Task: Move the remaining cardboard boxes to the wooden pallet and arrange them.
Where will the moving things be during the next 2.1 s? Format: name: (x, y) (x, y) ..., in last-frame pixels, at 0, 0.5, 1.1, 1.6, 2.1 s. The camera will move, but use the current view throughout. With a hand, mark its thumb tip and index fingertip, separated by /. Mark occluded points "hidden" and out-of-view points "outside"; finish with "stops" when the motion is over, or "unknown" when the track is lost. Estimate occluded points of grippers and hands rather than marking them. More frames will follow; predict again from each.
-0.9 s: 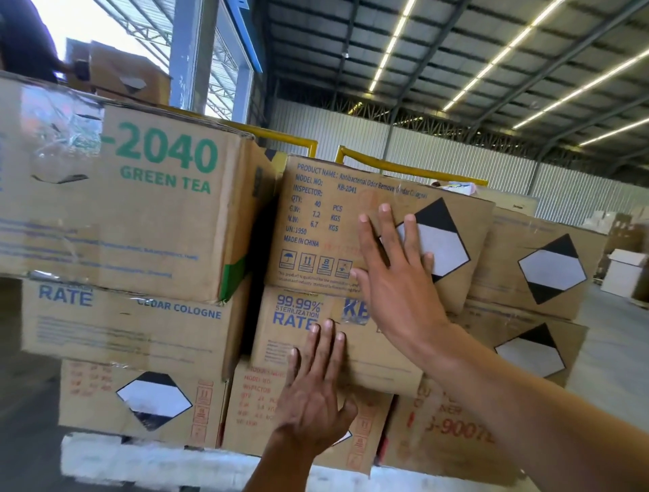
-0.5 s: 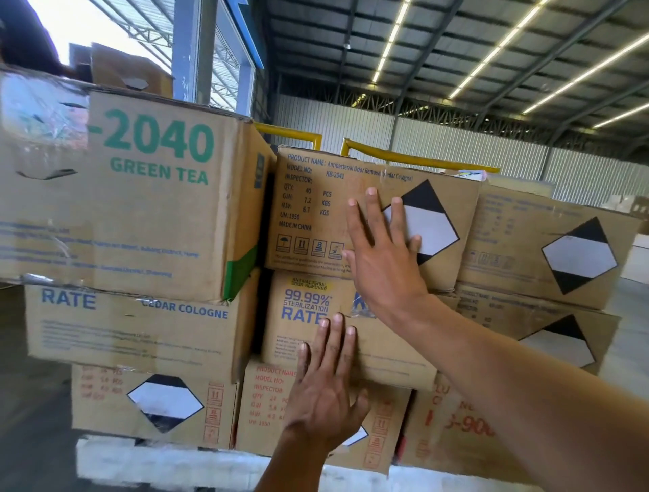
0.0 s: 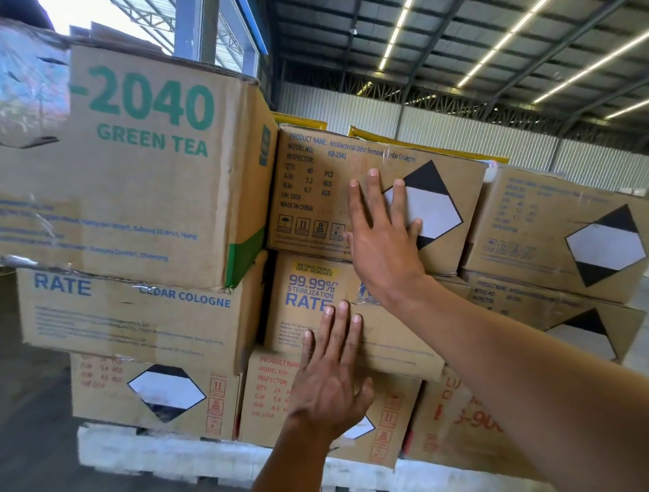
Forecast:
cardboard box with blue specifications and diamond label: (373, 201) (389, 204) stops
KB-2040 Green Tea cardboard box: (107, 162) (107, 162) (107, 162) (58, 142) (106, 148)
KB-2041 Cedar Cologne cardboard box: (132, 317) (132, 317) (132, 317) (124, 303) (133, 280)
left hand: (365, 383)/(352, 316) (321, 444)/(287, 359) (163, 440)/(136, 349) (165, 393)/(160, 321) (171, 366)/(171, 299)
right hand: (349, 229)/(357, 180) (342, 224)/(366, 166) (71, 225)/(70, 86) (98, 213)/(95, 120) (135, 201)/(135, 128)

